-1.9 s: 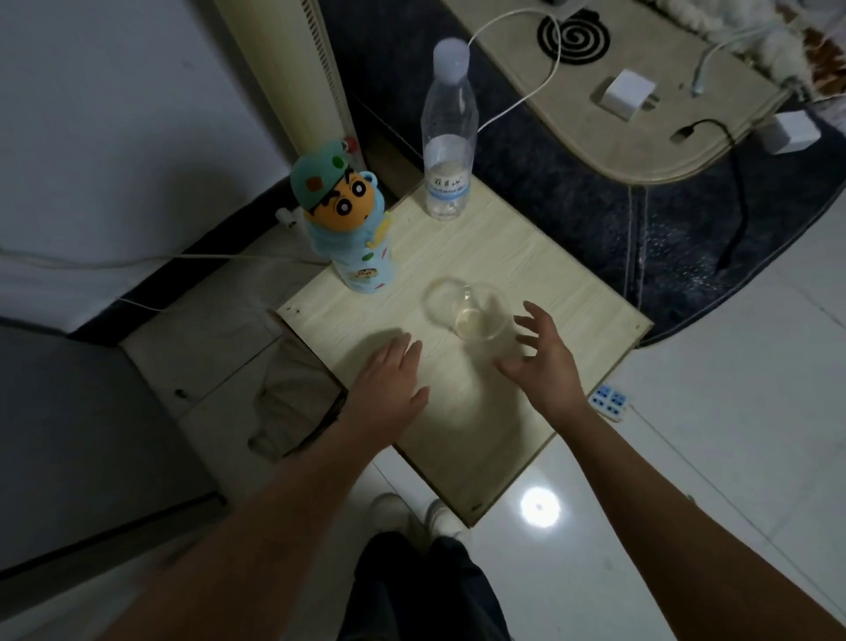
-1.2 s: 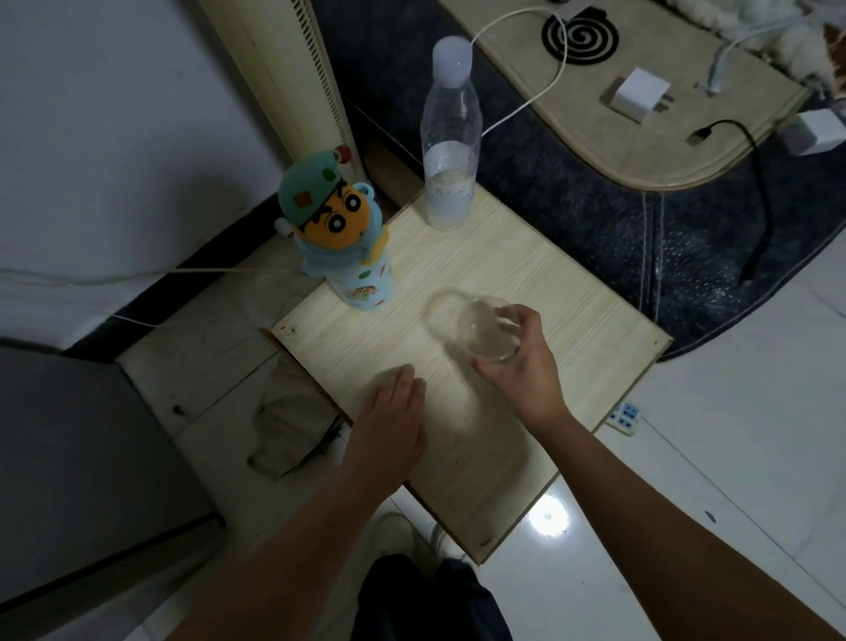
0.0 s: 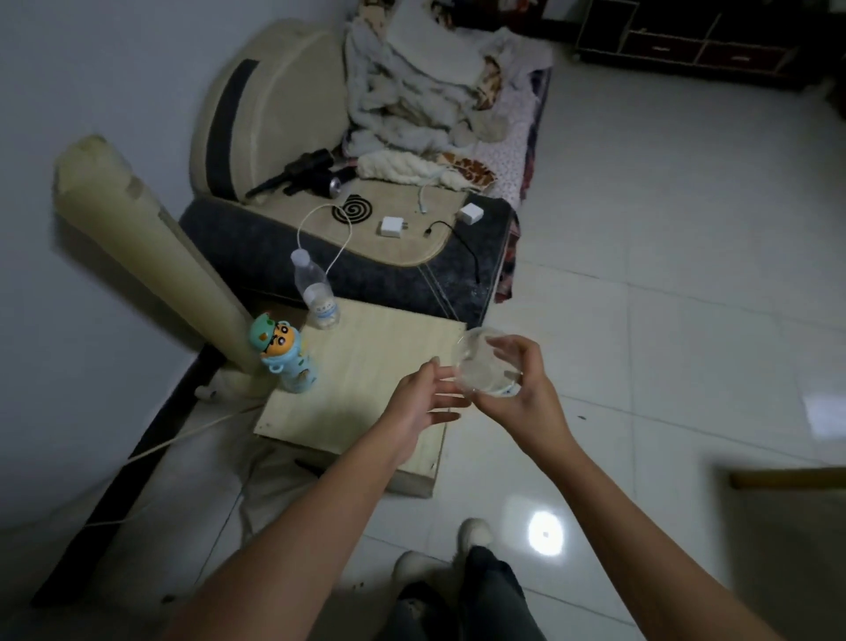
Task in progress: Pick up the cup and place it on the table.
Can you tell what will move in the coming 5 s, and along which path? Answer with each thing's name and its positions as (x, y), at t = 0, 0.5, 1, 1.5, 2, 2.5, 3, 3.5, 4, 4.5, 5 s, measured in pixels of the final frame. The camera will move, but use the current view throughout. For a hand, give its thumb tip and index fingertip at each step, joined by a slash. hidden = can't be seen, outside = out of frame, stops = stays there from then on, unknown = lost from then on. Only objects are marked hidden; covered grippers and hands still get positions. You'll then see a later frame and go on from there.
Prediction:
clear plastic cup: (488, 363) (753, 573) outside outside hidden hidden hidden hidden hidden outside outside
left hand: (436, 361)/(464, 373) (662, 508)/(682, 549) outside outside outside unknown
right hand: (460, 393)/(494, 340) (702, 580)/(782, 554) outside outside unknown

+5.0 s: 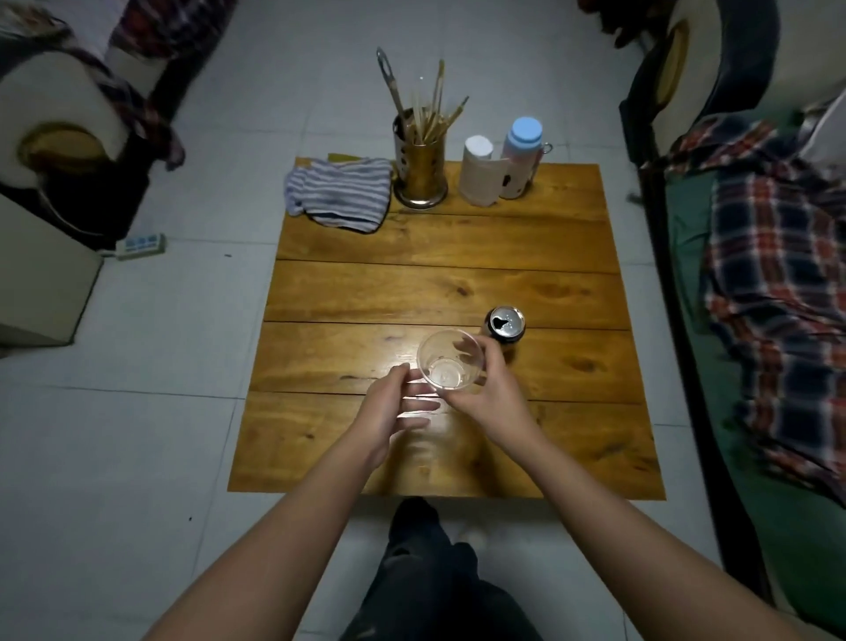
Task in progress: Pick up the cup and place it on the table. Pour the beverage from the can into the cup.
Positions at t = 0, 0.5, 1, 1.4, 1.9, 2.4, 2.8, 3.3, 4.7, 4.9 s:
clear plastic cup: (451, 362) (429, 334) (437, 339) (438, 342) (436, 343) (437, 338) (440, 308) (468, 265) (494, 234) (493, 228)
blue beverage can: (502, 329) (502, 329) (502, 329) (502, 329) (502, 329) (502, 330) (514, 300) (572, 217) (619, 136) (617, 128)
left hand: (406, 366)/(434, 375) (406, 336)/(420, 343) (421, 354)/(431, 343) (418, 362)/(427, 343) (445, 368)/(419, 331) (456, 356)/(430, 325) (457, 328)/(434, 296) (487, 284)/(461, 234) (522, 257)/(477, 198) (522, 252)/(481, 195)
right hand: (432, 391)/(458, 340) (415, 352)/(438, 317) (422, 351)/(440, 326) (443, 374)/(455, 335) (504, 364)/(524, 334) (485, 347)/(511, 312) (495, 322)/(525, 278) (543, 256)/(581, 164) (614, 185)/(637, 58) (615, 176)/(637, 45)

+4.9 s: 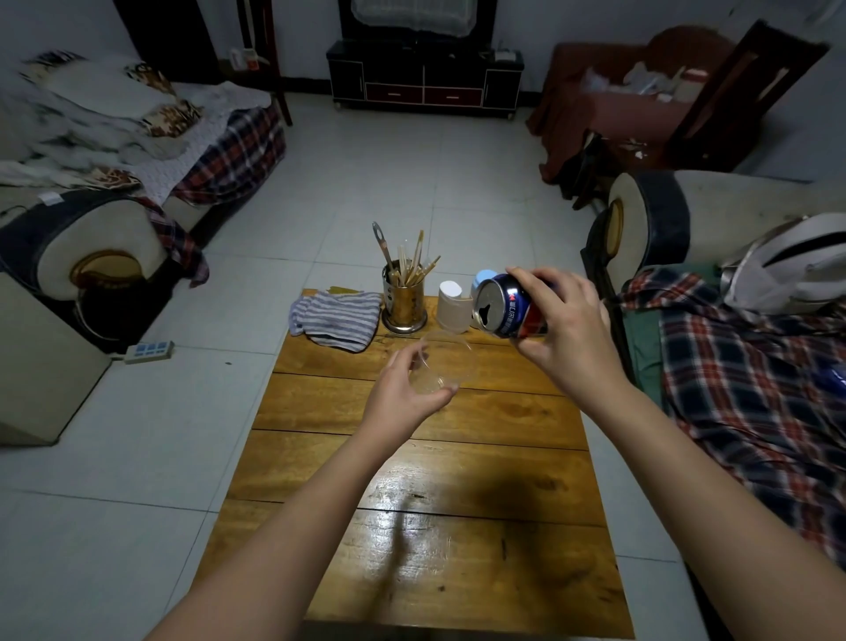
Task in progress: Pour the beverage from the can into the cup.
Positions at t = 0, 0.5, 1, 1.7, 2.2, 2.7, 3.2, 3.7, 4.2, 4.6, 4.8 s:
right hand: (516, 335)/(515, 262) (512, 330)/(506, 258) (515, 330)/(508, 256) (518, 325)/(508, 255) (515, 324)/(502, 254) (512, 323)/(498, 254) (515, 326)/(496, 257) (515, 327)/(497, 260) (512, 329)/(492, 262) (509, 337)/(488, 270) (511, 338)/(488, 270)

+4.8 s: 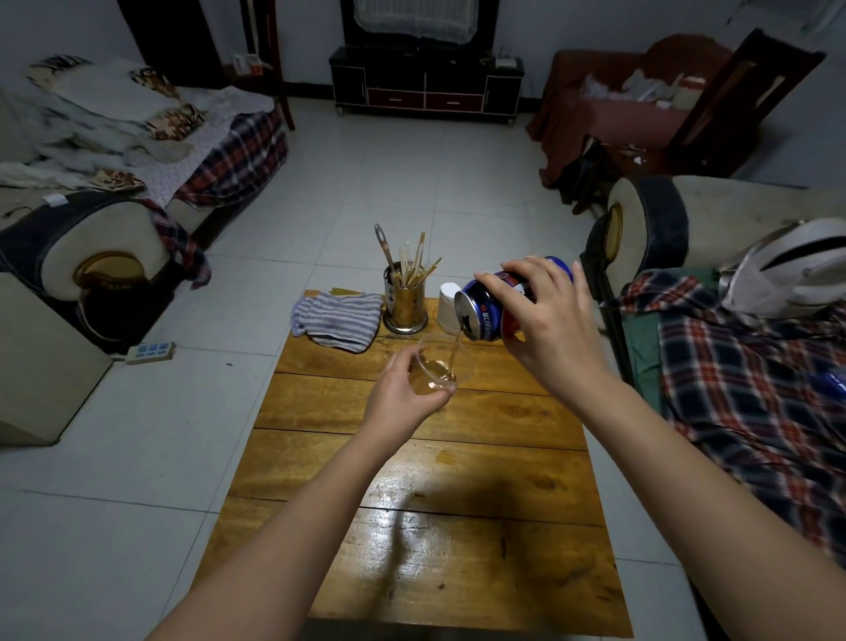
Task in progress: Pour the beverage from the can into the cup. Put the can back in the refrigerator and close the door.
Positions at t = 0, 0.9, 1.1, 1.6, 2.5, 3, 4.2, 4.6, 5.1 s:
clear plastic cup: (438, 366) (434, 368) (427, 370) (413, 389) (413, 413) (403, 429) stops
blue beverage can: (502, 304) (500, 311) (502, 322) (512, 363) (499, 404) (485, 422) (471, 365) (438, 347) (359, 404)
left hand: (455, 384)/(425, 340) (451, 388)/(420, 345) (444, 388)/(412, 346) (435, 404)/(404, 368) (427, 426)/(404, 400) (417, 442)/(392, 417) (391, 396)/(390, 390) (393, 376)/(420, 384) (315, 443)/(355, 439)
right hand: (510, 336)/(488, 269) (509, 341)/(488, 275) (506, 351)/(499, 282) (493, 389)/(519, 330) (478, 420)/(511, 384) (465, 436)/(500, 406) (449, 386)/(487, 339) (419, 379)/(452, 318) (346, 448)/(355, 366)

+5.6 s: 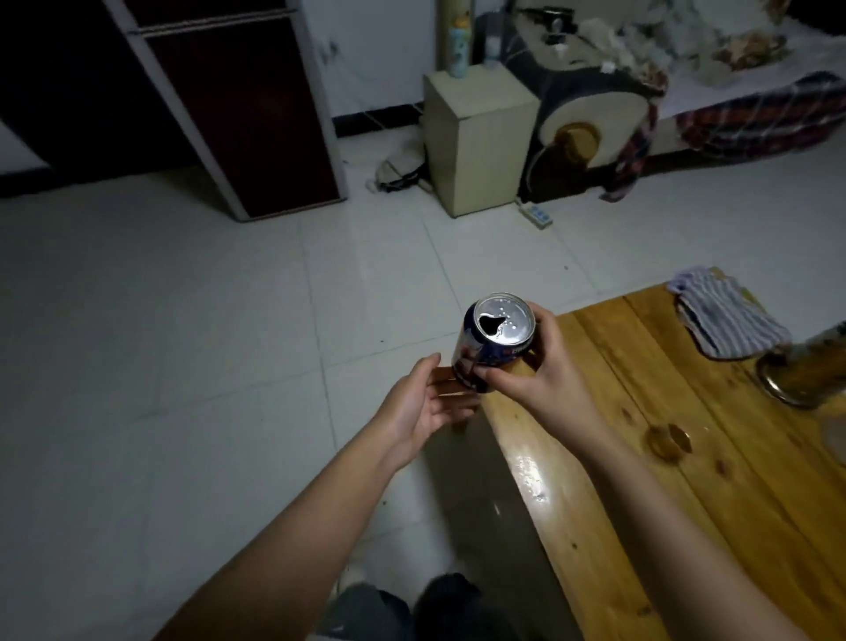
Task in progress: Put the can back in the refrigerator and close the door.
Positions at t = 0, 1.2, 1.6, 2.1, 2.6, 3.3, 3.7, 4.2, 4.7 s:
blue beverage can: (493, 341) outside (1, 235) outside outside (10, 1) outside outside outside
left hand: (440, 357)/(468, 374) (32, 411)/(70, 408) (20, 281)/(51, 282) (2, 184)/(32, 188) outside/(10, 110) (18, 39)/(42, 51) (28, 21)/(43, 27) outside (67, 1)/(65, 3)
right hand: (475, 374)/(503, 308) (0, 410)/outside outside outside outside (1, 13)/outside (20, 2)/outside outside outside

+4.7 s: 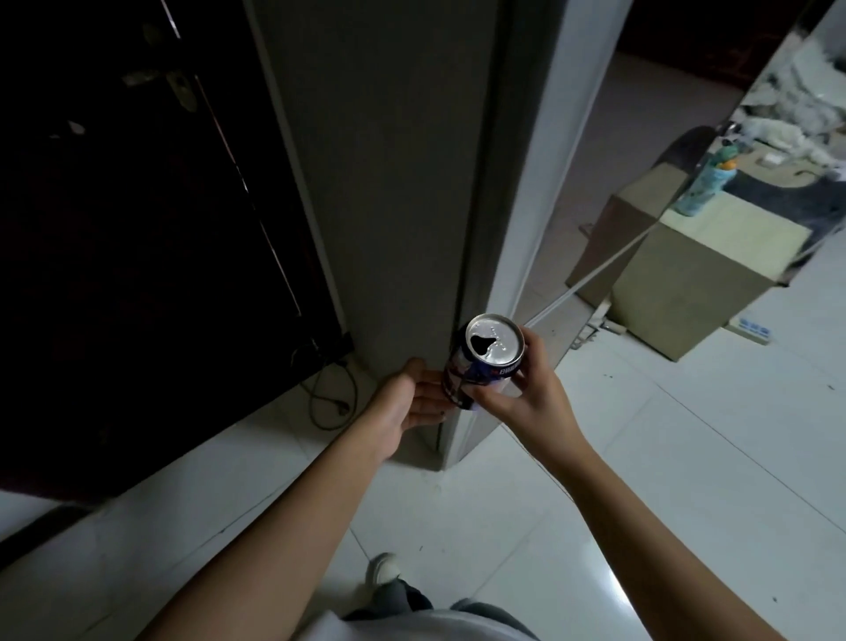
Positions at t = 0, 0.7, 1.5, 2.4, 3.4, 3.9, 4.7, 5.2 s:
blue beverage can: (484, 358) (602, 357) (664, 383) outside outside outside outside outside
dark red upper refrigerator door: (634, 152) (651, 143) (705, 160) outside outside outside outside outside
left hand: (419, 360)/(450, 381) (498, 314)/(480, 303) (536, 333)/(522, 345) (761, 467)/(742, 425) outside (845, 421)/outside outside outside
right hand: (464, 390)/(492, 327) (575, 382)/(623, 327) (636, 406)/(686, 348) outside outside outside outside outside

